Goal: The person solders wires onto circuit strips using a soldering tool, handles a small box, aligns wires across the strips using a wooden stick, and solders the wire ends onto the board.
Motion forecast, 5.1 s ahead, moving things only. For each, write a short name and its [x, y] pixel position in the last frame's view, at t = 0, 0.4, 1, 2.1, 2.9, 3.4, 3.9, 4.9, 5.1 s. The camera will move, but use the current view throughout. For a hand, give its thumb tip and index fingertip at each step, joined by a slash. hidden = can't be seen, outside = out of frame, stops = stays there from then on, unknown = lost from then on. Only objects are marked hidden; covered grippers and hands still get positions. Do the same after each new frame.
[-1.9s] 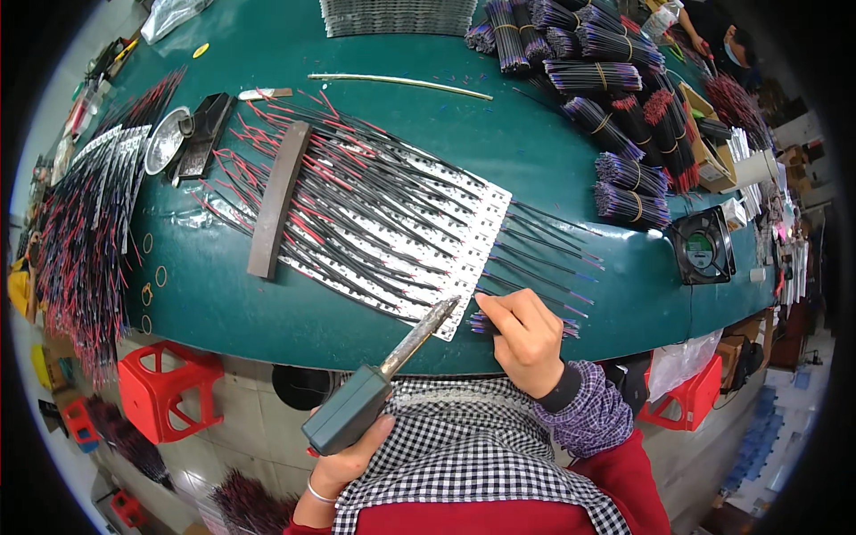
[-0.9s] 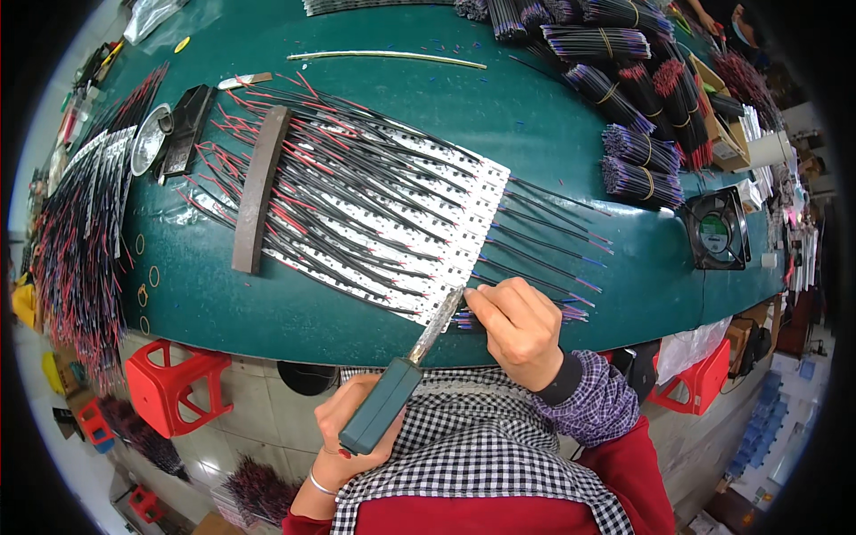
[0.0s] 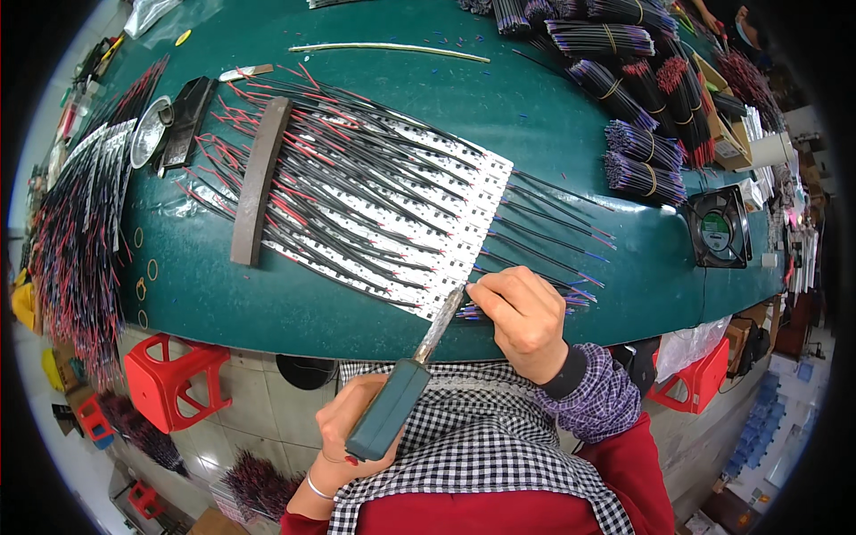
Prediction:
green soldering gun: [399, 391] [352, 402] [373, 400] [377, 404] [358, 418] [374, 414] [374, 418] [311, 409] [237, 353]
small handful of purple-tipped black wires: [519, 306] [522, 305] [516, 330] [516, 327] [517, 326] [515, 336] stops
left hand: [402, 408]/[392, 391] [381, 414]/[367, 396] [390, 415]/[379, 397] [389, 417]/[383, 407] [377, 424]/[368, 414] [387, 425]/[379, 409] [388, 428]/[377, 414] [350, 424]/[332, 402] [273, 357]/[243, 335]
right hand: [488, 306]/[480, 290] [486, 310]/[478, 291] [491, 328]/[471, 300] [481, 328]/[472, 302] [479, 332]/[470, 305] [476, 342]/[464, 316] [474, 343]/[464, 317] [472, 343]/[459, 319] [480, 344]/[464, 317]

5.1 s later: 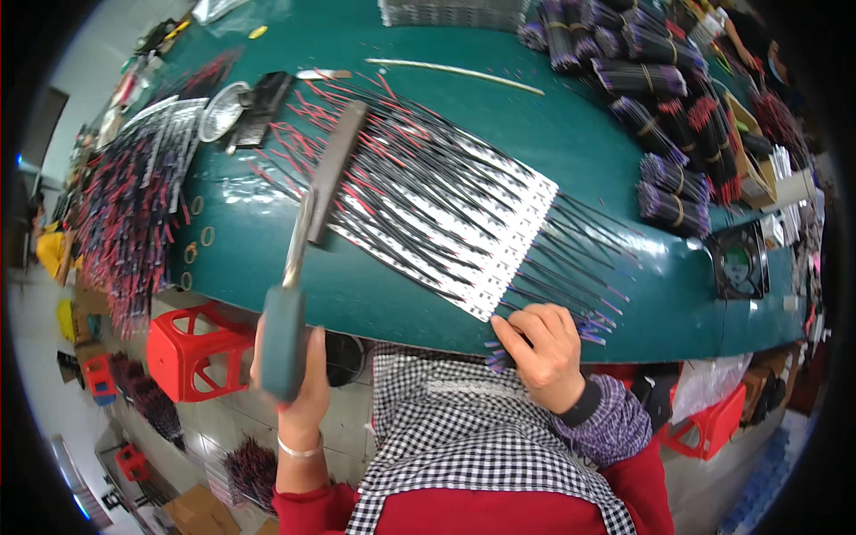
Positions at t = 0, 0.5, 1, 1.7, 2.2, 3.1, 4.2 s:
green soldering gun: [285, 321] [355, 178] [226, 175] [247, 183] stops
thin pale wooden stick: [457, 71] [457, 71] [457, 71] [394, 98] [337, 231] [417, 347] [540, 113]
bundle of black wires with purple tips: [647, 131] [647, 131] [647, 131] [647, 131] [649, 127] [653, 104] [580, 142]
small handful of purple-tipped black wires: [544, 341] [565, 339] [640, 273] [455, 130] [661, 155] hidden hidden
left hand: [319, 330]/[296, 303] [324, 208]/[326, 177] [224, 178]/[238, 179] [365, 147]/[386, 139] [328, 289]/[341, 277] [386, 394]/[396, 381] [511, 192]/[505, 158]
right hand: [512, 345]/[501, 317] [545, 333]/[528, 297] [629, 264]/[611, 209] [475, 139]/[467, 126] [655, 164]/[661, 148] [666, 99]/[654, 94] [580, 107]/[543, 133]

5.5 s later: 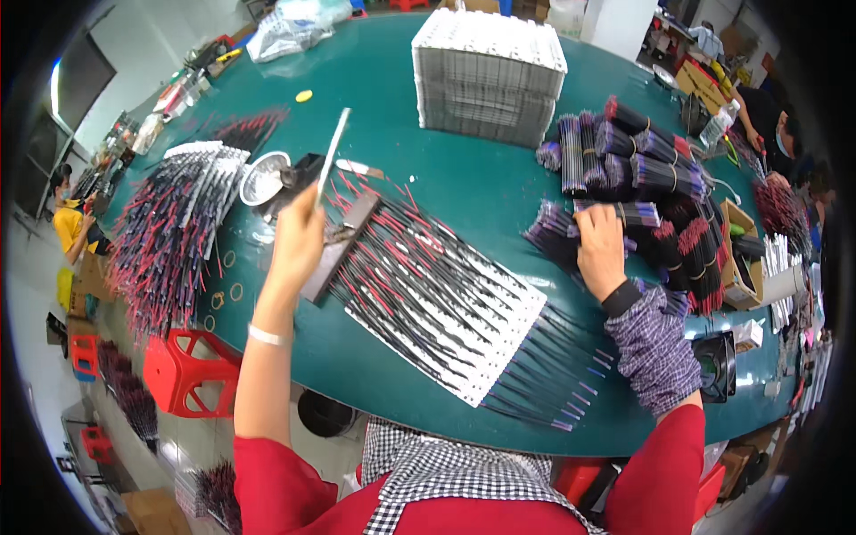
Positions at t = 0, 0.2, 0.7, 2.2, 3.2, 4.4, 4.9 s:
thin pale wooden stick: [330, 158] [367, 287] [407, 418] hidden [509, 381] [431, 294] [431, 294]
thick handful of purple-tipped black wires: hidden [610, 196] [598, 275] [535, 305] [539, 312] [621, 272] hidden
left hand: [324, 203]/[322, 185] [355, 356]/[353, 325] [369, 463]/[375, 438] [429, 374]/[432, 387] [478, 412]/[501, 376] [388, 320]/[388, 291] [300, 303]/[278, 297]
right hand: [578, 238]/[577, 217] [616, 211]/[614, 190] [588, 246]/[590, 244] [536, 308]/[526, 290] [530, 302]/[529, 286] [593, 267]/[592, 255] [567, 267]/[574, 266]

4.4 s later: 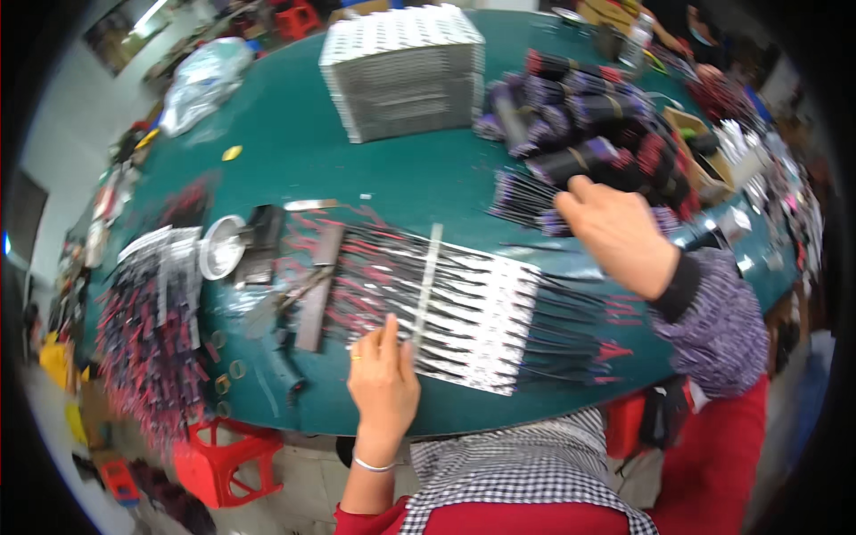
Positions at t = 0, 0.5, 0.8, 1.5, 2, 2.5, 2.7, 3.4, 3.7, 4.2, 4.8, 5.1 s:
green soldering gun: [267, 318] [283, 322] [278, 302] [108, 188] [413, 271] [460, 327] [472, 324] [481, 326] [464, 338] [476, 329] [453, 343] [450, 342]
thick handful of purple-tipped black wires: [605, 221] hidden hidden hidden [558, 278] [565, 288] [566, 287] [566, 289] [566, 290] [566, 289] [567, 291] [574, 294]
left hand: [402, 344]/[393, 317] [311, 357]/[287, 359] [300, 335]/[275, 345] [117, 187]/[113, 146] [450, 299]/[433, 282] [473, 356]/[462, 336] [480, 354]/[472, 336] [485, 353]/[479, 339] [471, 367]/[465, 353] [480, 359]/[474, 345] [468, 369]/[457, 348] [466, 369]/[454, 349]
right hand: [577, 225]/[572, 215] [549, 232]/[555, 229] [568, 214]/[562, 211] [543, 225]/[546, 220] [552, 284]/[523, 252] [542, 295]/[533, 274] [540, 295]/[533, 275] [537, 296]/[533, 276] [539, 300]/[530, 278] [539, 298]/[532, 278] [538, 301]/[531, 282] [550, 302]/[534, 276]

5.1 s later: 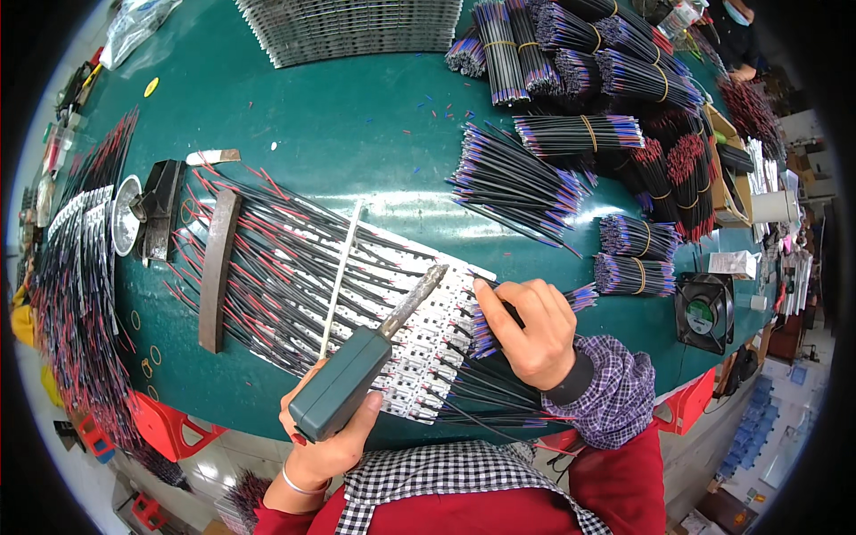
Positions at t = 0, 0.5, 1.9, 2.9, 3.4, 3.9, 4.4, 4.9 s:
green soldering gun: [353, 369] [371, 370] [380, 378] [350, 384] [366, 385] [377, 387] [363, 395] [377, 394]
thick handful of purple-tipped black wires: [532, 317] [519, 315] [518, 316] [528, 339] [516, 332] stops
left hand: [375, 397]/[361, 370] [382, 400]/[374, 378] [386, 402]/[380, 385] [366, 411]/[356, 387] [375, 413]/[369, 391] [380, 413]/[376, 397] [372, 417]/[367, 402] [380, 416]/[375, 405]
right hand: [497, 315]/[481, 283] [488, 317]/[472, 287] [479, 319]/[471, 292] [496, 325]/[481, 285] [488, 334]/[467, 304] [477, 335]/[466, 305] stops

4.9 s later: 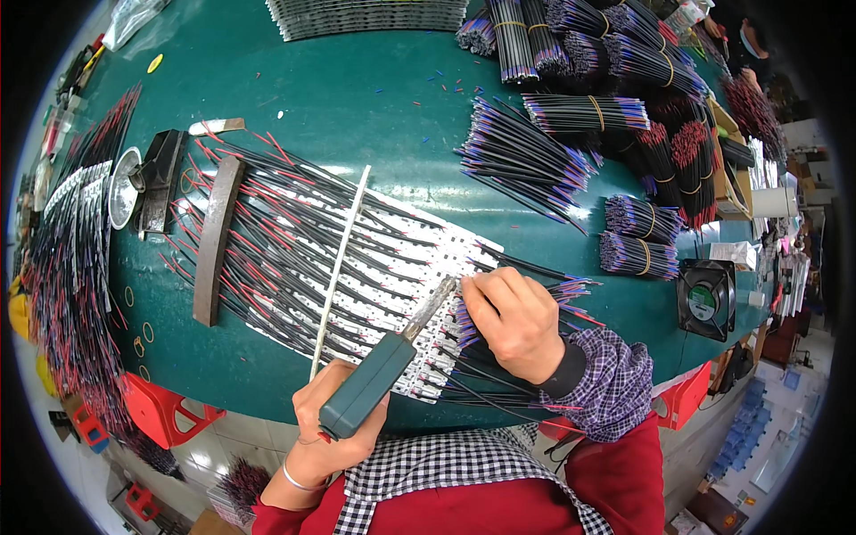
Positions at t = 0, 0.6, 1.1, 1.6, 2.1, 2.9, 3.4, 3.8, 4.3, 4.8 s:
green soldering gun: [379, 370] [347, 382] [358, 380] [375, 378] [355, 388] [373, 386] [332, 395] [360, 395] [373, 394] [358, 403]
thick handful of purple-tipped black wires: [520, 306] [520, 321] [517, 323] [515, 319] [515, 319] [512, 325] [521, 343] [511, 338] stops
left hand: [380, 395]/[376, 381] [365, 409]/[357, 383] [368, 407]/[362, 385] [376, 403]/[373, 392] [367, 413]/[361, 397] [376, 413]/[371, 401] [355, 417]/[344, 396] [368, 420]/[363, 404] [373, 418]/[370, 408] [367, 424]/[364, 415]
right hand: [477, 312]/[472, 284] [486, 323]/[474, 289] [478, 321]/[468, 289] [473, 321]/[467, 294] [473, 321]/[467, 296] [467, 328]/[465, 306] [487, 335]/[471, 291] [471, 335]/[462, 310] stops

